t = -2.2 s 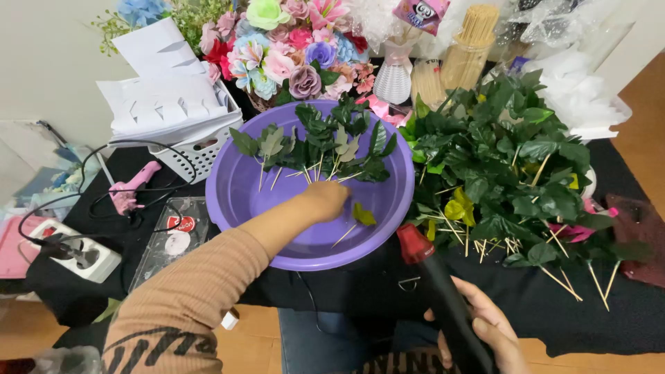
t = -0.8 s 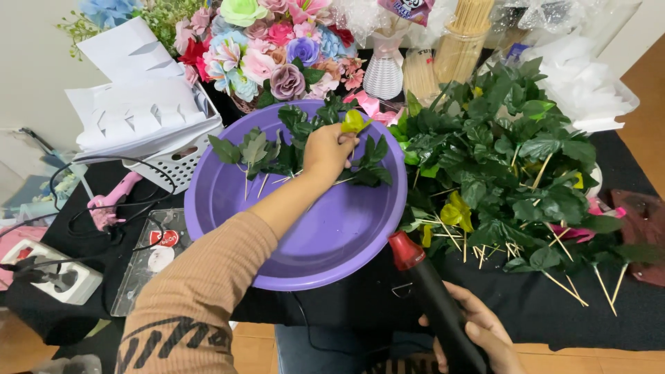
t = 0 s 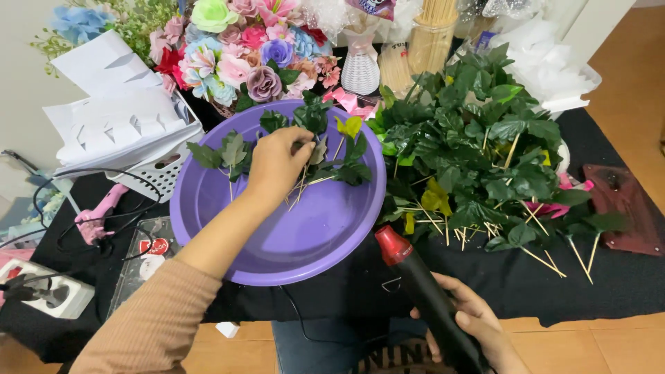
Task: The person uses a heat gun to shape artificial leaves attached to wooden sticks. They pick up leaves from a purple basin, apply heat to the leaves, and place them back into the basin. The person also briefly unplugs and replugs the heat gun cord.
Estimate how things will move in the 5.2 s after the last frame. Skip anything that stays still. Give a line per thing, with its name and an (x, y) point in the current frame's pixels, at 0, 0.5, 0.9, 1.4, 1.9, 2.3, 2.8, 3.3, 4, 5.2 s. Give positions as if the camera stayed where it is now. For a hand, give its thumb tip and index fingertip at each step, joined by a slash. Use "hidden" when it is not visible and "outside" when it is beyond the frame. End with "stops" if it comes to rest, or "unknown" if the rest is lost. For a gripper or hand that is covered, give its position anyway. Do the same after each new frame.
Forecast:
black heat gun with red nozzle: (428, 296) (423, 304) (435, 300) (478, 333) (486, 331) (484, 333) (471, 343) (446, 373) outside outside
serrated dark green leaf sprig on a stick: hidden hidden hidden (400, 218) (405, 190) (410, 191) (383, 287) (341, 284) (343, 307) (309, 306)
left hand: (309, 147)/(313, 137) (336, 202)/(345, 185) (333, 203)/(341, 191) (413, 274)/(417, 267) (435, 217)/(418, 223) (415, 226)/(416, 235) (351, 303)/(361, 298) (317, 303)/(325, 290) (319, 308)/(332, 307) (286, 311)/(295, 313)
right hand: (460, 314)/(426, 275) (455, 327)/(425, 282) (464, 316)/(435, 271) (505, 366)/(492, 311) (512, 364)/(496, 310) (512, 365)/(493, 309) outside/(483, 319) outside/(455, 343) outside/(420, 344) outside/(415, 354)

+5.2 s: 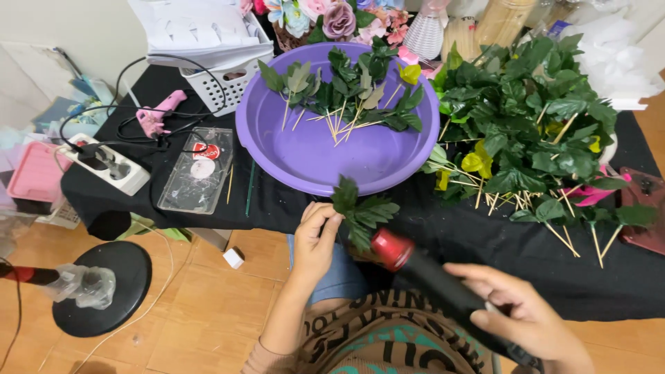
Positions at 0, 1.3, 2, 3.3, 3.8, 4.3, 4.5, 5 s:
black heat gun with red nozzle: (447, 291) (442, 242) (443, 245) (474, 263) (480, 260) (472, 249) (472, 247) (481, 246)
serrated dark green leaf sprig on a stick: (361, 213) (348, 217) (349, 224) (339, 157) (332, 139) (385, 63) (381, 69) (379, 77)
left hand: (337, 215)/(342, 220) (335, 218)/(339, 225) (332, 219)/(335, 227) (322, 194)/(332, 166) (326, 170)/(328, 164) (378, 91)/(380, 89) (369, 101)/(375, 99) (358, 99)/(364, 93)
right hand: (470, 315)/(447, 269) (464, 263)/(427, 219) (471, 272)/(433, 231) (507, 292)/(481, 247) (506, 279)/(482, 240) (502, 276)/(483, 234) (514, 273)/(487, 236) (506, 270)/(488, 233)

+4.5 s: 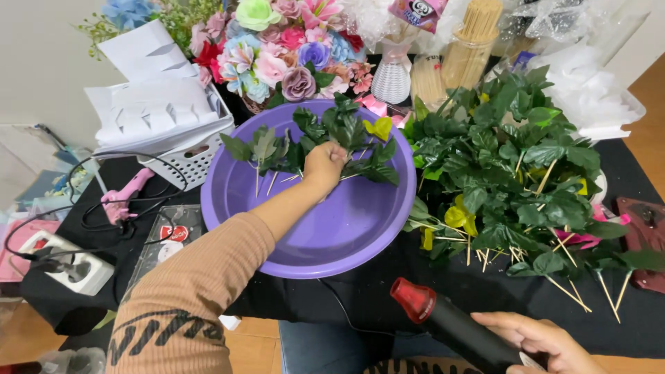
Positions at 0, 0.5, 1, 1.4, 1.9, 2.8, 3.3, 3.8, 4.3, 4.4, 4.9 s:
black heat gun with red nozzle: (462, 330) (471, 330) (521, 355) (531, 368) (540, 369) outside outside outside outside outside outside
small three-leaf green sprig on a stick: hidden hidden hidden hidden (438, 248) (393, 301) (361, 298) (363, 315) (371, 324) (373, 327) (362, 316)
left hand: (339, 159)/(346, 157) (324, 166)/(329, 159) (437, 283)/(436, 261) (444, 230)/(440, 221) (448, 295)/(454, 288) (372, 315)/(379, 330) (349, 308)/(355, 311) (338, 323)/(357, 306) (357, 327)/(370, 323) (361, 331)/(375, 322) (350, 324)/(352, 330)
right hand: (511, 367)/(477, 314) (502, 362)/(478, 311) outside/(531, 326) outside/(539, 339) outside/(548, 337) outside/(475, 364) outside/(500, 352) outside/(462, 366) outside/(458, 354) outside/(455, 358) outside/(467, 342)

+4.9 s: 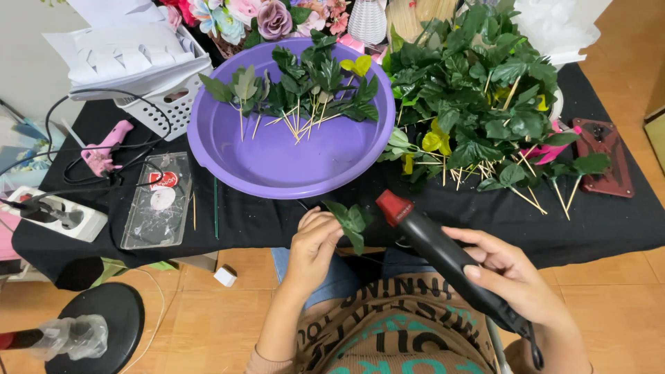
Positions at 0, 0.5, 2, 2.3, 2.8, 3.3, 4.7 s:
black heat gun with red nozzle: (449, 260) (428, 275) (438, 273) (445, 265) (424, 270) (434, 279) (439, 291)
small three-leaf green sprig on a stick: (350, 222) (351, 228) (343, 225) (326, 215) (346, 219) (339, 226) (360, 268)
left hand: (340, 229)/(342, 236) (341, 235)/(349, 235) (339, 234)/(342, 238) (326, 224)/(330, 228) (336, 231)/(347, 226) (330, 236)/(336, 222) (343, 260)/(360, 257)
right hand: (464, 269)/(442, 230) (446, 286)/(423, 252) (458, 280)/(430, 248) (469, 275)/(442, 238) (443, 276)/(418, 245) (461, 293)/(432, 255) (460, 304)/(431, 268)

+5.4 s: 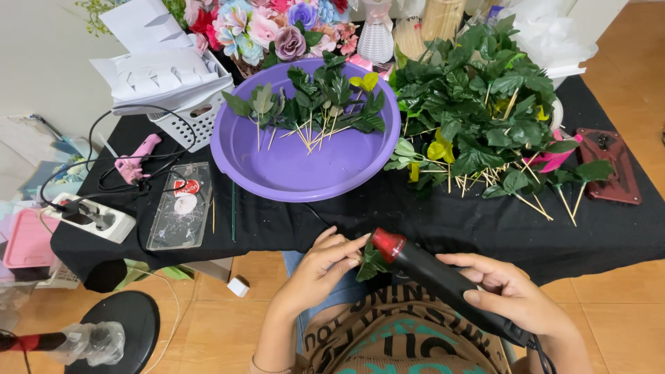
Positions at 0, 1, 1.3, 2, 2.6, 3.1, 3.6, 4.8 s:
black heat gun with red nozzle: (445, 286) (446, 282) (450, 273) (435, 274) (437, 263) (435, 274) (434, 284) (435, 269)
small three-leaf green sprig on a stick: (370, 262) (370, 252) (376, 245) (349, 229) (341, 229) (349, 232) (347, 249) (353, 240)
left hand: (353, 259)/(367, 235) (349, 252)/(370, 235) (358, 250)/(372, 225) (342, 237)/(334, 229) (340, 236)/(349, 223) (340, 236)/(344, 245) (343, 250)/(360, 250) (344, 241)/(353, 240)
right hand: (464, 291)/(439, 259) (467, 292)/(441, 259) (469, 285)/(445, 248) (454, 288)/(435, 252) (457, 278)/(441, 239) (456, 289)/(437, 253) (452, 293)/(427, 262) (455, 282)/(433, 245)

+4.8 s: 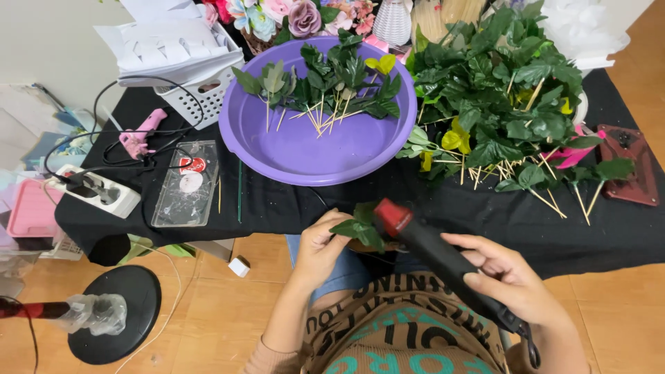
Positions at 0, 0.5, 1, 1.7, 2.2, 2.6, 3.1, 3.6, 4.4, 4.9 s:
black heat gun with red nozzle: (445, 262) (447, 272) (437, 267) (437, 268) (431, 275) (447, 264) (442, 261) (434, 270) (432, 275) (436, 283)
left hand: (352, 229)/(362, 228) (349, 227)/(348, 231) (363, 233)/(362, 234) (344, 225)/(348, 221) (353, 228)/(359, 224) (341, 226)/(347, 225) (342, 227)/(351, 228) (347, 232)/(354, 233) (350, 231)/(351, 235) (357, 238)/(358, 232)
right hand: (465, 276)/(444, 237) (469, 286)/(445, 248) (457, 281)/(438, 245) (459, 283)/(437, 246) (453, 291)/(429, 254) (472, 280)/(449, 242) (465, 276)/(442, 237) (454, 283)/(428, 247) (454, 289)/(430, 253) (453, 294)/(428, 260)

